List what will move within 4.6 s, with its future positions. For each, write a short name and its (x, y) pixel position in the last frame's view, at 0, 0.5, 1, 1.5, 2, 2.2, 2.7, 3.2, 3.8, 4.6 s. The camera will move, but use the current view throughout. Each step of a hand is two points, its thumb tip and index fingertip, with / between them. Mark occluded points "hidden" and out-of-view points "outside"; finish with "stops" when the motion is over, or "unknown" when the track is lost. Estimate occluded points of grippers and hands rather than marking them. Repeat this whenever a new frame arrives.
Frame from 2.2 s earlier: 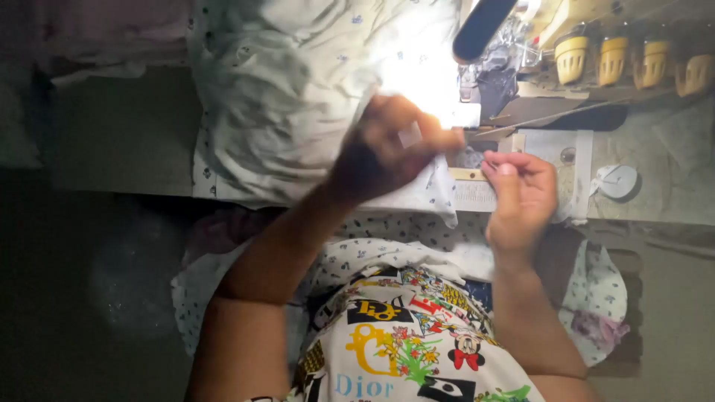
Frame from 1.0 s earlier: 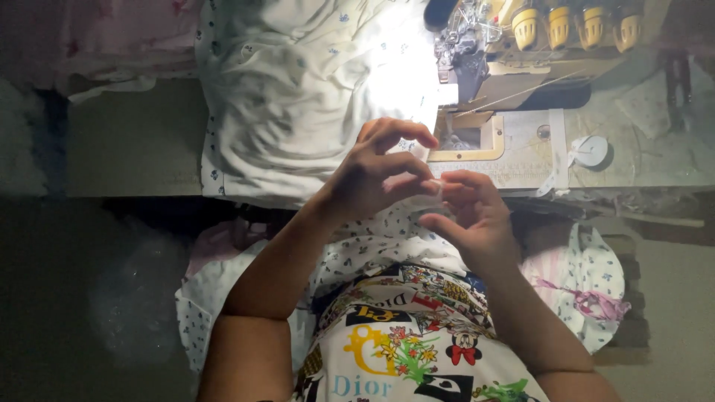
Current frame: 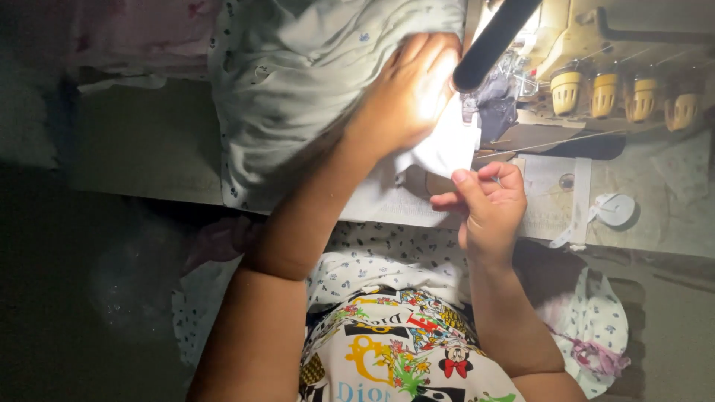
white fabric panel with faint print: (324, 95) (323, 125) (322, 156) (322, 156) (322, 156) (322, 156) hidden hidden hidden hidden
white fabric panel with blue print: (391, 257) (391, 257) (407, 279) (455, 310) (324, 191) (279, 151) (278, 146) (319, 148) stops
white fabric panel with faint print: hidden hidden (217, 359) (217, 359) (217, 359) (217, 359) (217, 359) (221, 340) (177, 367) (280, 333)
right hand: (461, 173)/(483, 176) (472, 277)/(479, 274) (536, 356)/(535, 345) (547, 343)/(551, 337) (499, 208)/(498, 214) (464, 179)/(459, 161) (433, 236)/(434, 227) (320, 273)/(316, 261) (194, 368)/(192, 353) (433, 339)/(425, 305)

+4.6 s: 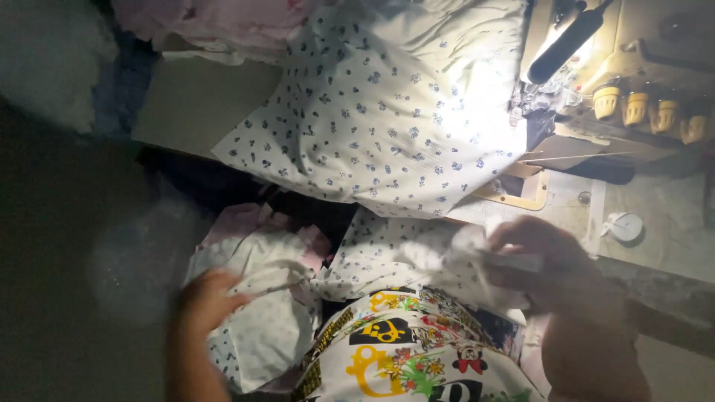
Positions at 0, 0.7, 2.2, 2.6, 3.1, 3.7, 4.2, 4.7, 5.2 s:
white fabric panel with blue print: (374, 128) (374, 128) (273, 149) (263, 146) (266, 144) (462, 193) (461, 191) (473, 185) (482, 145)
white fabric panel with faint print: (346, 274) (416, 162) (422, 107) (403, 107) (395, 98) (392, 106) (394, 127) (397, 126) (411, 127)
left hand: (253, 297)/(245, 279) (381, 88)/(364, 63) (543, 111)/(543, 108) (534, 107)/(533, 105) (531, 87)/(523, 88) (490, 144)/(492, 145) (416, 201)/(418, 203) (447, 220)/(436, 222) (518, 212)/(521, 198)
right hand: (498, 278)/(495, 247) (554, 175)/(559, 168) (522, 170)/(535, 166) (518, 174)/(532, 174) (524, 158)/(541, 159) (474, 191)/(493, 176) (484, 225)/(488, 219) (497, 229)/(496, 224) (496, 235)/(512, 213)

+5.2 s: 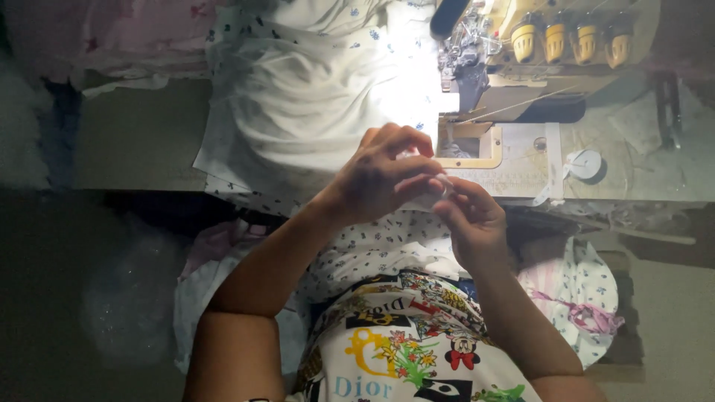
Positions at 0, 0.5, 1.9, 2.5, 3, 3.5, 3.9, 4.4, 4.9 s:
white fabric panel with blue print: (413, 117) (264, 184) (357, 149) (321, 185) (321, 185) hidden hidden hidden hidden
white fabric panel with faint print: (313, 117) (316, 99) (289, 69) (284, 141) (284, 141) hidden hidden hidden hidden
white fabric panel with blue print: (385, 243) (385, 243) (385, 243) (397, 262) (375, 271) (287, 111) (306, 135) (271, 168) (271, 168)
white fabric panel with faint print: (207, 290) (207, 290) (207, 290) (207, 290) (207, 290) (207, 290) (207, 290) (231, 309) (193, 334)
left hand: (439, 181)/(439, 167) (444, 102)/(445, 93) outside (423, 244)/(430, 228) (291, 242)/(289, 235) (421, 113)/(416, 96) (335, 184)/(328, 172) (208, 298)/(198, 295) (154, 337)/(152, 326)
right hand: (437, 207)/(448, 182) (449, 149)/(449, 148) (508, 170)/(512, 182) (468, 228)/(474, 225) (581, 259)/(568, 230) (467, 137)/(478, 117) (389, 207)/(386, 202) (274, 271)/(267, 268) (217, 335)/(219, 315)

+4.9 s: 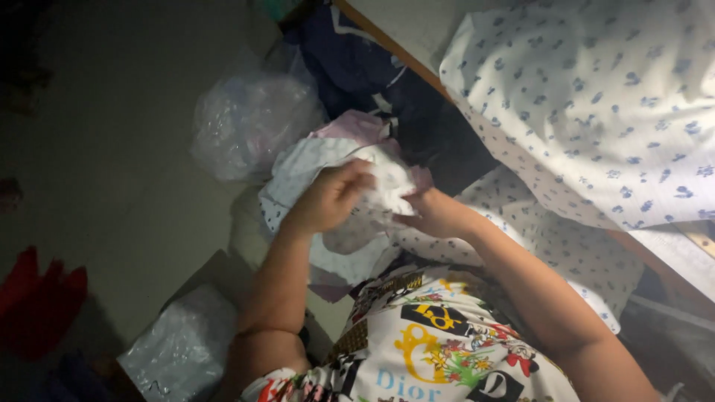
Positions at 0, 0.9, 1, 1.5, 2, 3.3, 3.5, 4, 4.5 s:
white fabric panel with blue print: (581, 117) (581, 117) (581, 117) (708, 199) (710, 205) (706, 212) (705, 205) outside outside
white fabric panel with faint print: (363, 201) outside outside outside outside outside outside hidden outside
left hand: (369, 182)/(374, 172) outside outside outside outside outside outside outside outside
right hand: (394, 220)/(400, 205) (674, 257)/(713, 253) (645, 248)/(663, 233) outside outside outside outside outside (701, 251)/outside

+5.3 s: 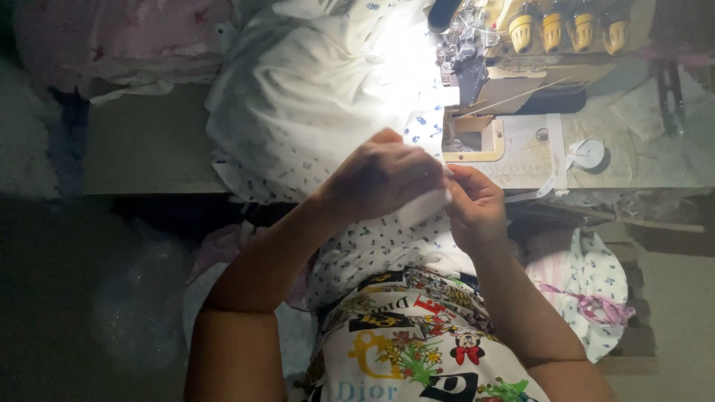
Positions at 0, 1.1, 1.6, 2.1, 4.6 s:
white fabric panel with blue print: (422, 123) (276, 173) (379, 123) hidden hidden
white fabric panel with faint print: (313, 106) (309, 99) (309, 57) hidden hidden
white fabric panel with faint print: (228, 282) (228, 282) (228, 282) hidden (225, 340)
left hand: (440, 183)/(430, 182) (435, 65)/(431, 57) (428, 16)/(429, 2) unknown
right hand: (438, 176)/(436, 167) (447, 142)/(458, 133) (451, 92)/(471, 98) (489, 194)/(489, 200) unknown

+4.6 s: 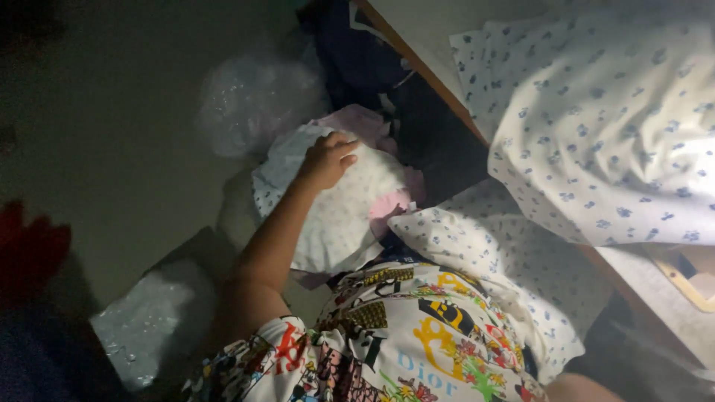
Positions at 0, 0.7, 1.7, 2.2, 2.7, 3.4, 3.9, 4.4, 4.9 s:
white fabric panel with blue print: (598, 140) (598, 140) (704, 255) (655, 245) (669, 240) (699, 229) (705, 220) outside (539, 106)
white fabric panel with faint print: (341, 207) (338, 233) (695, 115) (672, 108) (655, 100) (705, 99) (645, 121) (712, 116) (676, 100)
left hand: (355, 157)/(360, 146) (310, 212)/(300, 200) outside outside outside outside outside/(711, 275) outside outside

